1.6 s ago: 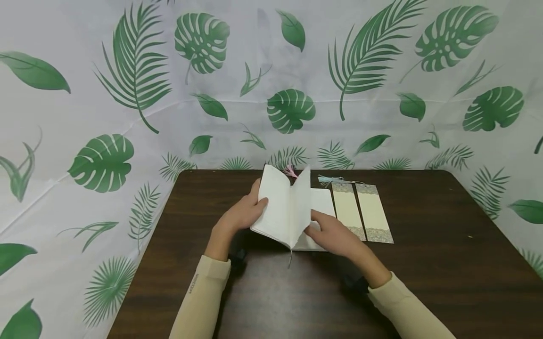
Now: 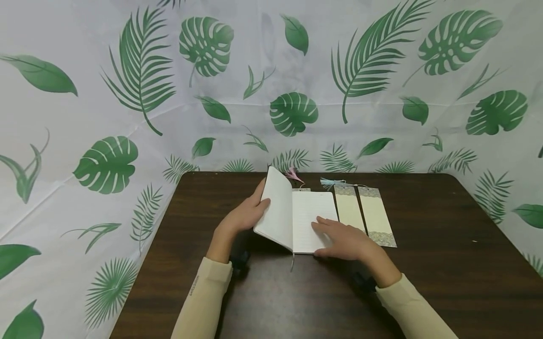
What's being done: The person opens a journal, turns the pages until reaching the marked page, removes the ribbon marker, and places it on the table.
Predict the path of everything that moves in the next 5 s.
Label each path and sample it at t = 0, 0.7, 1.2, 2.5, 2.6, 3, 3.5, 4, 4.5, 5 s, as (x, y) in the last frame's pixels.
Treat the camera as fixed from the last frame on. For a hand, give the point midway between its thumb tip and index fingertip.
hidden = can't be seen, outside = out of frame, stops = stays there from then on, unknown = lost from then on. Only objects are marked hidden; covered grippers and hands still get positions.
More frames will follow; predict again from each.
right hand: (315, 238) (321, 236) (332, 210) (302, 241) (304, 240) (314, 239) (316, 239) (321, 238) (322, 218) (314, 211)

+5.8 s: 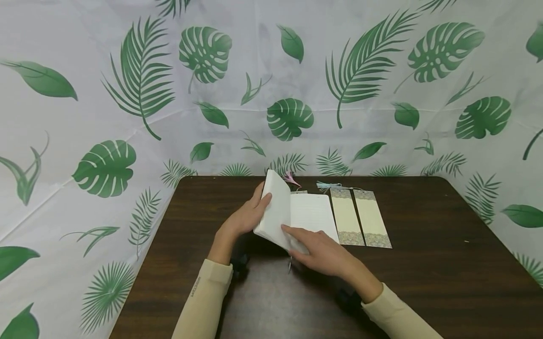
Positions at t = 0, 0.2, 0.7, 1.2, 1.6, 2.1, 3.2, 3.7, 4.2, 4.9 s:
right hand: (288, 238) (289, 240) (303, 242) (311, 243) (311, 243) (314, 243) (319, 211) (298, 241) (295, 246) (310, 243)

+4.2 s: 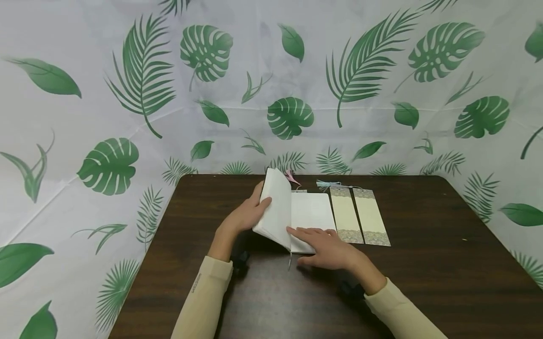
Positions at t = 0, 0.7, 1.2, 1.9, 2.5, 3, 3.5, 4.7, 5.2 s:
cream bookmark with pink tassel: (300, 191) (300, 191) (300, 191) (300, 191) (300, 191) (300, 191) (300, 191) (299, 219) (298, 220)
right hand: (295, 244) (310, 241) (311, 241) (315, 240) (322, 214) (302, 219) (287, 233) (316, 210) (312, 210)

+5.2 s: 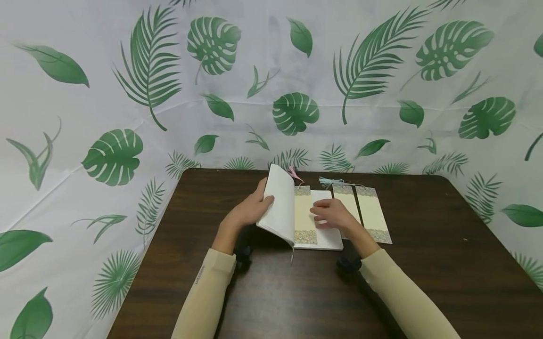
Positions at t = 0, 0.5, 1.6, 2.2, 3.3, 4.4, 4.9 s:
cream bookmark with pink tassel: (305, 215) (303, 214) (341, 201) (369, 203) (397, 211) stops
right hand: (315, 207) (313, 208) (353, 193) (381, 195) (412, 206) (363, 196) (314, 219)

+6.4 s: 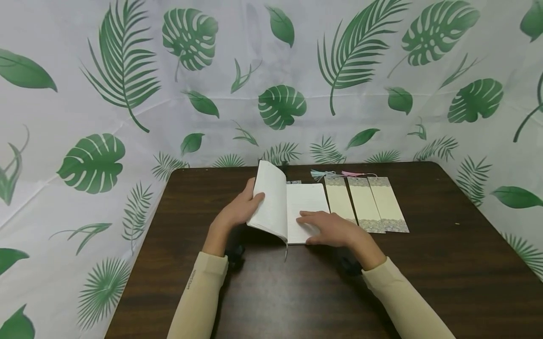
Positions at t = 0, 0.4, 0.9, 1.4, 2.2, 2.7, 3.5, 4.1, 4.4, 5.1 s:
right hand: (304, 231) (304, 231) (310, 229) (323, 196) (284, 223) (285, 224) (304, 231) (309, 234) (315, 227) (303, 204)

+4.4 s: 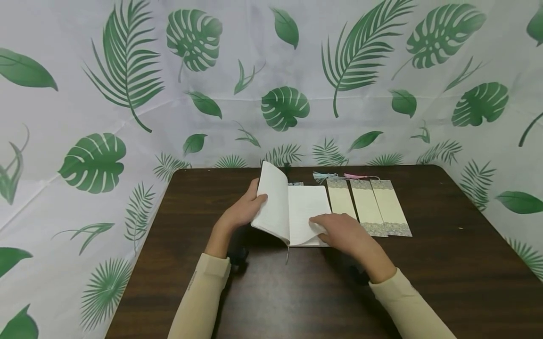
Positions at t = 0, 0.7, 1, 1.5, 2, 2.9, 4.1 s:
right hand: (317, 229) (305, 207) (288, 224) (287, 228) (300, 227) (312, 235) (299, 216)

